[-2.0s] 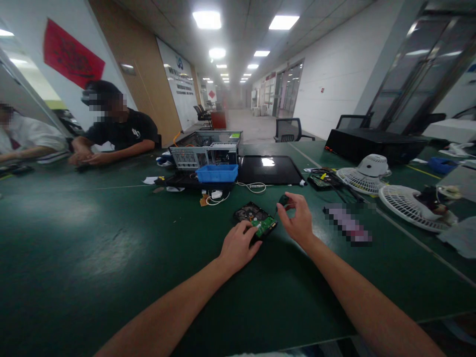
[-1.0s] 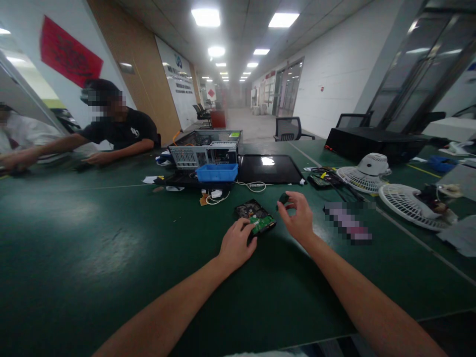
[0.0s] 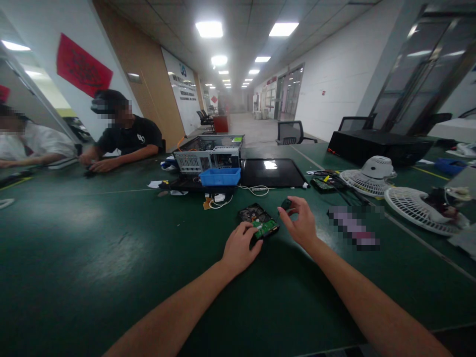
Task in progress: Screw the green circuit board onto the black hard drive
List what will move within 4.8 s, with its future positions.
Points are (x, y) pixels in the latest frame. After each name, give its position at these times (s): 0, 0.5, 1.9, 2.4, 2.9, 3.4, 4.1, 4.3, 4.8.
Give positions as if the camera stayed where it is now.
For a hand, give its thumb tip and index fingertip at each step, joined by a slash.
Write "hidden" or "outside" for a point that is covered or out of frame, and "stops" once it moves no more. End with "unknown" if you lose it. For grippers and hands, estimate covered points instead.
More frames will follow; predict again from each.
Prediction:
left hand: (260, 241)/(259, 229) (260, 240)/(259, 230) (181, 224)/(180, 223) (177, 217)/(176, 218) (222, 212)/(221, 212) (252, 219)/(255, 219) (252, 221)/(254, 222) stops

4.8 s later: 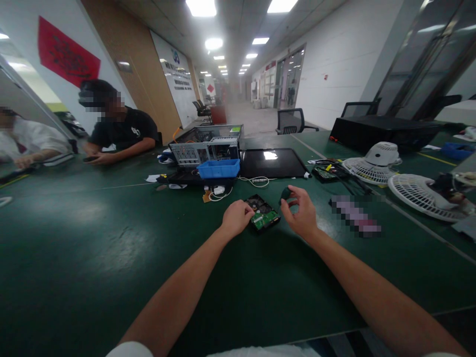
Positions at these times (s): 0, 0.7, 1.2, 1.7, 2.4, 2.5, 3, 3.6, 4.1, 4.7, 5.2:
left hand: (254, 211)/(253, 214) (252, 213)/(255, 214) (251, 210)/(252, 212) (274, 234)/(265, 212) (269, 229)/(263, 213) (269, 228)/(263, 214) (267, 228)/(263, 213) (265, 227)/(264, 212) (267, 224)/(263, 211) stops

